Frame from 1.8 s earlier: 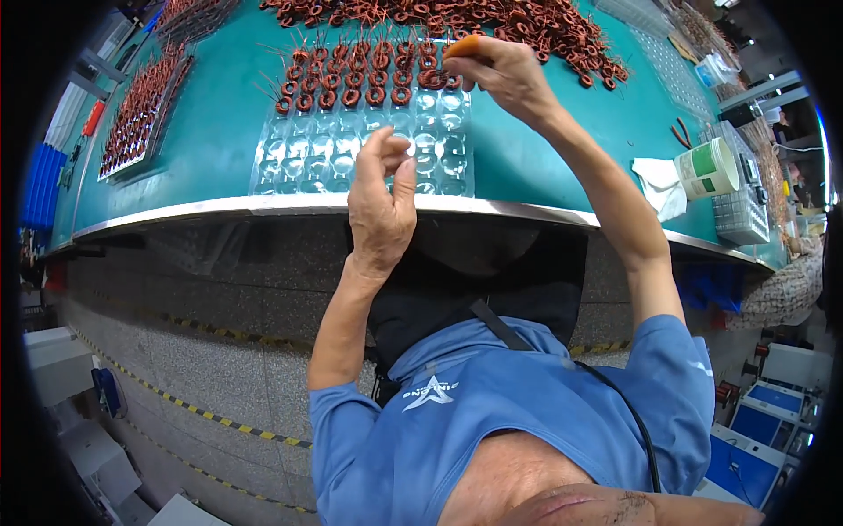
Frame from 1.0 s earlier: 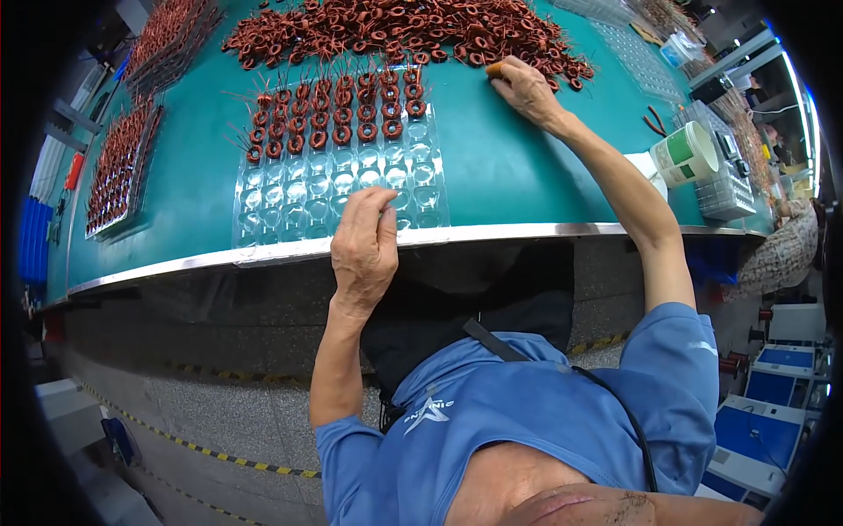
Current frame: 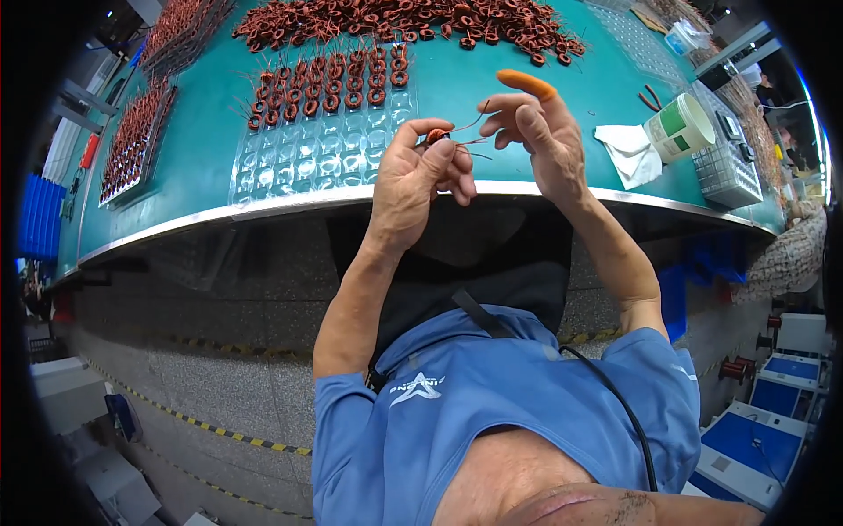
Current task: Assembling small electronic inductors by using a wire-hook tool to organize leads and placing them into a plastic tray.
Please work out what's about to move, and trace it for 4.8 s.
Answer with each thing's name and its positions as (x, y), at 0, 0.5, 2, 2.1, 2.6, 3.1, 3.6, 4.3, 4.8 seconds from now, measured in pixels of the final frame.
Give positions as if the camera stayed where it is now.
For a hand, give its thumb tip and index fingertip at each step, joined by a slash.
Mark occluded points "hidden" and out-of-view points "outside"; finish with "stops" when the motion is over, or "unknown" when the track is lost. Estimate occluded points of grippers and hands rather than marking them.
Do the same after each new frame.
copper-wound ring inductor: (437, 137) (441, 147) (435, 173) (438, 175) (442, 167) (439, 162) (447, 162) (449, 163) (422, 168)
left hand: (444, 138)/(452, 127) (460, 150)/(459, 134) (428, 157)/(445, 163) (429, 157)/(446, 161) (451, 169)/(449, 156) (459, 169)/(447, 151) (453, 169)/(457, 149) (456, 168)/(466, 152) (435, 161)/(450, 159)
right hand: (520, 109)/(501, 86) (491, 132)/(486, 137) (475, 133)/(461, 149) (476, 131)/(463, 149) (479, 149)/(470, 164) (466, 163)/(475, 162) (487, 153)/(480, 156) (486, 153)/(480, 158) (502, 156)/(498, 136)

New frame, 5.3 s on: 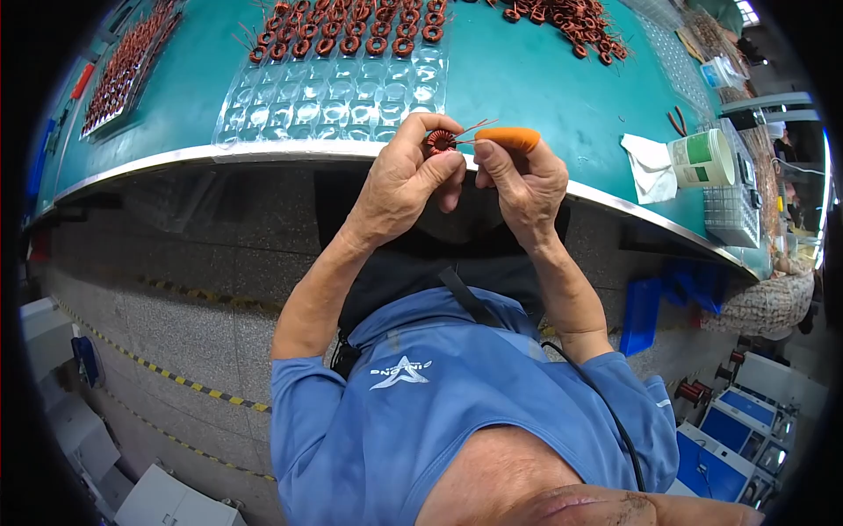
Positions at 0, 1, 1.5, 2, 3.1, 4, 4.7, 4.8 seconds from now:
copper-wound ring inductor: (441, 141) (430, 50) stops
copper-wound ring inductor: hidden (516, 19) (508, 62) (481, 113) (505, 157) (500, 139) (458, 120) (457, 121)
left hand: (459, 155)/(458, 133) (395, 130)/(396, 109) (406, 133)/(407, 109) (483, 117)/(485, 88) (522, 174)/(514, 143) (519, 157)/(523, 122) (481, 136)/(477, 103) (478, 138)/(471, 107)
right hand: (478, 145)/(480, 135) (513, 10)/outside (514, 54)/(513, 39) (505, 119)/(500, 107) (524, 134)/(509, 133) (558, 121)/(534, 119) (488, 128)/(478, 131) (498, 140)/(500, 136)

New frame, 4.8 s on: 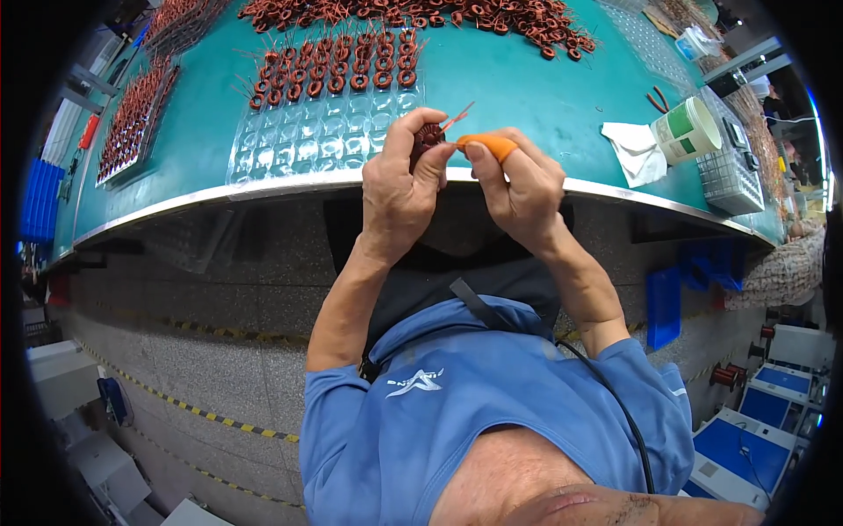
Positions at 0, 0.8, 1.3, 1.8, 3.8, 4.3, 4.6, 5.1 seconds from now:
copper-wound ring inductor: (429, 137) (415, 155) (444, 155) hidden (402, 176) (389, 87) (401, 94) (407, 93)
left hand: (451, 148)/(441, 122) (430, 152)/(440, 146) (450, 161)/(446, 146) (440, 215)/(446, 188) (414, 172)/(415, 165) (358, 171)/(351, 152) (376, 184)/(371, 163) (391, 199)/(393, 187)
right hand: (466, 146)/(470, 143) (473, 133)/(456, 136) (479, 139)/(468, 155) (461, 162)/(459, 179) (433, 157)/(429, 158) (409, 75)/(412, 77) (407, 86)/(424, 80) (535, 38)/(536, 28)

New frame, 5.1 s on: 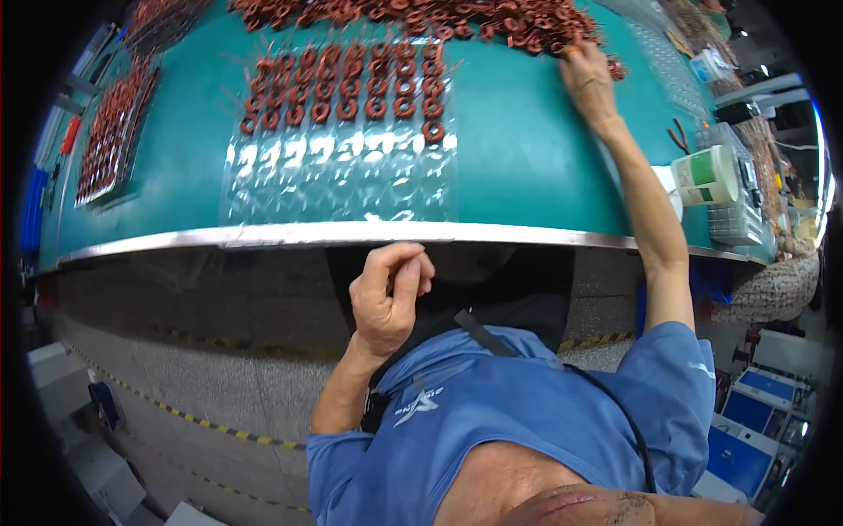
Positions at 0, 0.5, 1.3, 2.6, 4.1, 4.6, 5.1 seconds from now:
copper-wound ring inductor: hidden (556, 73) (547, 78) (557, 160) (536, 188) (537, 204) hidden
left hand: (413, 262)/(415, 250) (487, 263)/(494, 254) (518, 213)/(521, 197) (545, 135)/(549, 150) (545, 192)/(542, 159) (541, 206)/(540, 173) (509, 188)/(514, 188)
right hand: (559, 59)/(562, 48) (571, 68)/(574, 54) (556, 65)/(550, 55) (564, 149)/(564, 129) (566, 176)/(533, 175) (575, 172)/(548, 188) (546, 173)/(525, 179)

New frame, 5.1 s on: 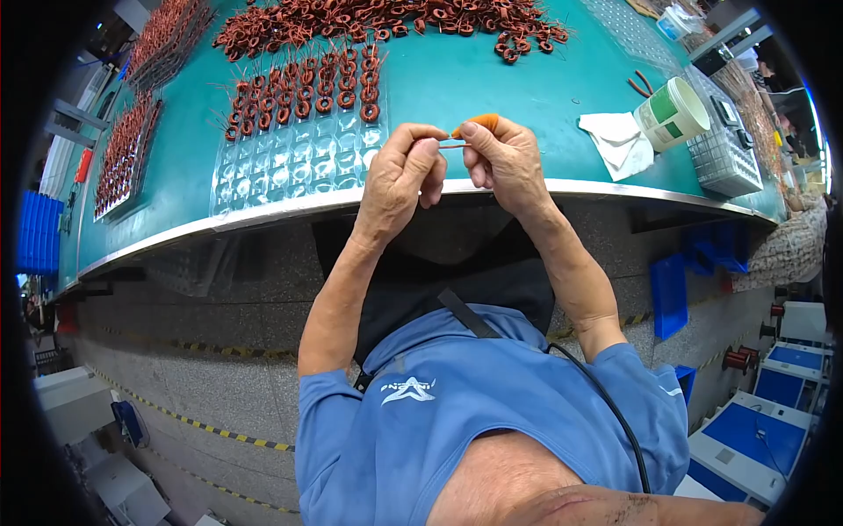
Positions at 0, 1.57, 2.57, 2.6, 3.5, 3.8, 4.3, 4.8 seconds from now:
copper-wound ring inductor: hidden (435, 157) (335, 120) (335, 119) (344, 118) stops
copper-wound ring inductor: (510, 55) (510, 55) (510, 55) (510, 55) (504, 66) (499, 71) (463, 135) (436, 146)
left hand: (429, 137)/(444, 141) (440, 160)/(443, 146) (307, 197)/(309, 185) (306, 198)/(307, 187) (397, 210)/(408, 206) (423, 196)/(414, 163) (458, 130)/(468, 121) (456, 151)/(452, 128)
right hand: (470, 122)/(457, 134) (459, 147)/(457, 145) (346, 108)/(356, 88) (343, 111)/(354, 90) (514, 79)/(514, 67) (521, 70)/(517, 62) (484, 112)/(480, 99) (472, 158)/(481, 151)

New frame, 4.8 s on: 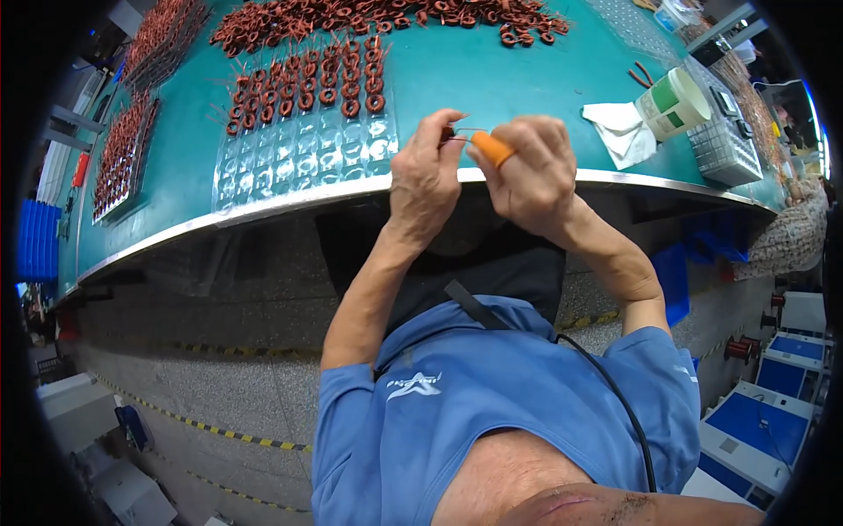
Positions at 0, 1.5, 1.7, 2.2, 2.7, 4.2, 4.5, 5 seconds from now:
copper-wound ring inductor: (447, 134) (422, 162) (435, 163) (414, 160) (433, 185) (372, 119) (331, 110) (330, 112)
left hand: (466, 139)/(462, 117) (429, 162)/(444, 149) (423, 154)/(445, 164) (430, 156)/(426, 151) (450, 205)/(435, 168) (356, 188)/(353, 162) (354, 224)/(351, 203) (360, 238)/(358, 219)
right hand: (483, 146)/(492, 139) (471, 132)/(465, 130) (468, 137)/(458, 151) (466, 149)/(459, 164) (460, 167)/(466, 174) (398, 94)/(394, 83) (332, 90)/(329, 87) (476, 24)/(484, 12)

